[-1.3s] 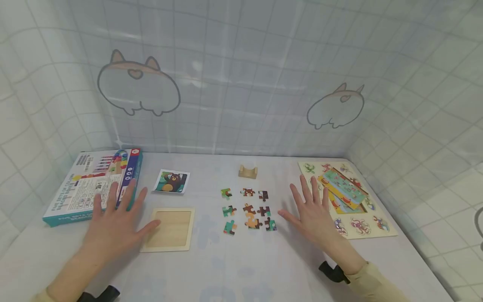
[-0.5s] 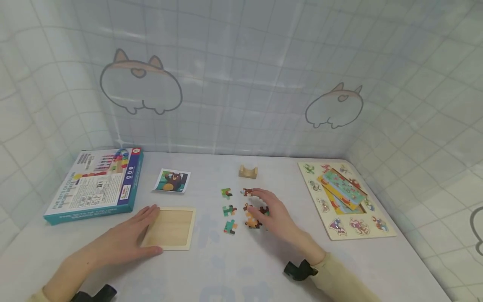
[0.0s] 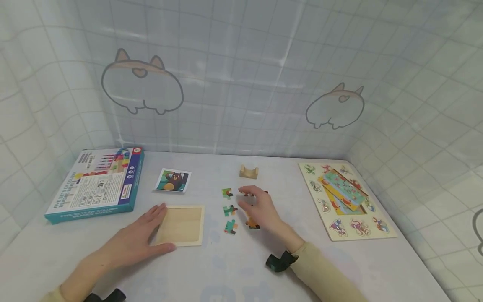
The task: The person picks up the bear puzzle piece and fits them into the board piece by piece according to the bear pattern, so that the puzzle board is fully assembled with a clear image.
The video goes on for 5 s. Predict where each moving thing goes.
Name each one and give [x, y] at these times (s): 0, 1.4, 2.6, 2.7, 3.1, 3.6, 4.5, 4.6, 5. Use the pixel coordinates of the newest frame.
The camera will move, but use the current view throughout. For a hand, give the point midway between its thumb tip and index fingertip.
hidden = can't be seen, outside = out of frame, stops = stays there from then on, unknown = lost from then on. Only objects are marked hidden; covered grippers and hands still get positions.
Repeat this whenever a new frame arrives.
green corner puzzle piece: [227, 193] [227, 194] [228, 191] [227, 191] [223, 192] [218, 196] [194, 203] [191, 204] [182, 210]
right hand: [232, 197] [221, 195] [222, 190] [221, 190] [217, 192] [211, 196] [187, 205] [184, 205] [175, 210]

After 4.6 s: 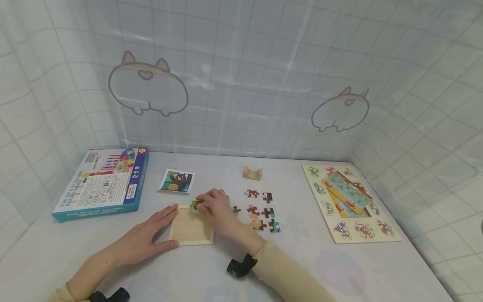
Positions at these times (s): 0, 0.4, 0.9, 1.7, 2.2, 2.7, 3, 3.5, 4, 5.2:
green corner puzzle piece: [195, 205] [186, 210] stops
right hand: [188, 206] [179, 210] [178, 215] [178, 218] [177, 216] [181, 212] [181, 212] [180, 212] [182, 212] [226, 202]

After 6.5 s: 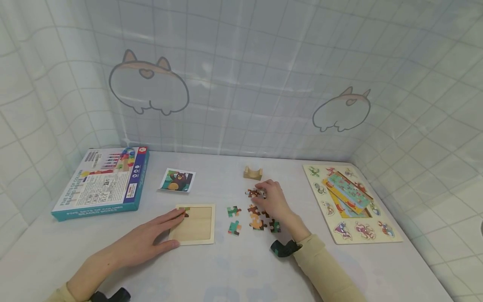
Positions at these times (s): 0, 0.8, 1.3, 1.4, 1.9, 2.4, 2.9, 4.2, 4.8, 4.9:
brown bear-face puzzle piece: [253, 193] [252, 193] [252, 193] [252, 193] [253, 193] [253, 191] [254, 190] [249, 190] [237, 195] [236, 196]
right hand: [247, 194] [247, 194] [248, 195] [248, 195] [248, 195] [249, 193] [249, 191] [244, 191] [232, 198] [231, 199]

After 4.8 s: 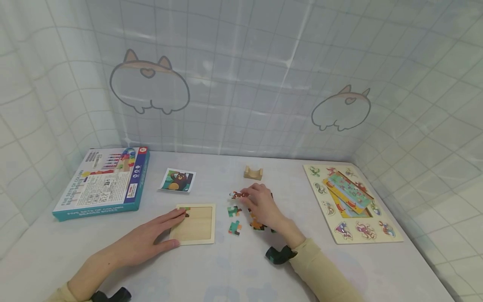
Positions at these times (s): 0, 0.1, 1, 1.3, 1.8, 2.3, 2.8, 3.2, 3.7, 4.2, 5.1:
brown bear-face puzzle piece: [238, 195] [236, 195] [216, 203] [201, 202] [198, 207] [194, 210] stops
right hand: [233, 198] [231, 199] [211, 205] [196, 205] [191, 210] [190, 213] [190, 213] [189, 214] [189, 213] [189, 213] [192, 210]

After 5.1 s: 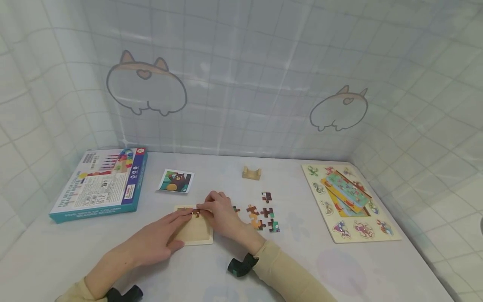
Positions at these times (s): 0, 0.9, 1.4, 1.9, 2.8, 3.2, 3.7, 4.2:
right hand: [191, 210] [191, 210] [191, 210] [202, 207] [244, 202] [258, 197] stops

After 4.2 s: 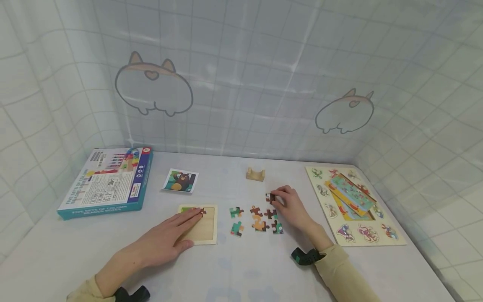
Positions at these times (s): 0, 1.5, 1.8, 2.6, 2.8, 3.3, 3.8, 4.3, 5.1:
dark brown and white corner puzzle piece: [270, 197] [270, 197] [270, 197] [268, 197] [265, 197] [248, 202] [227, 203] [211, 207] [209, 211]
right hand: [265, 199] [267, 198] [266, 197] [263, 199] [260, 199] [243, 205] [222, 205] [206, 207] [202, 213]

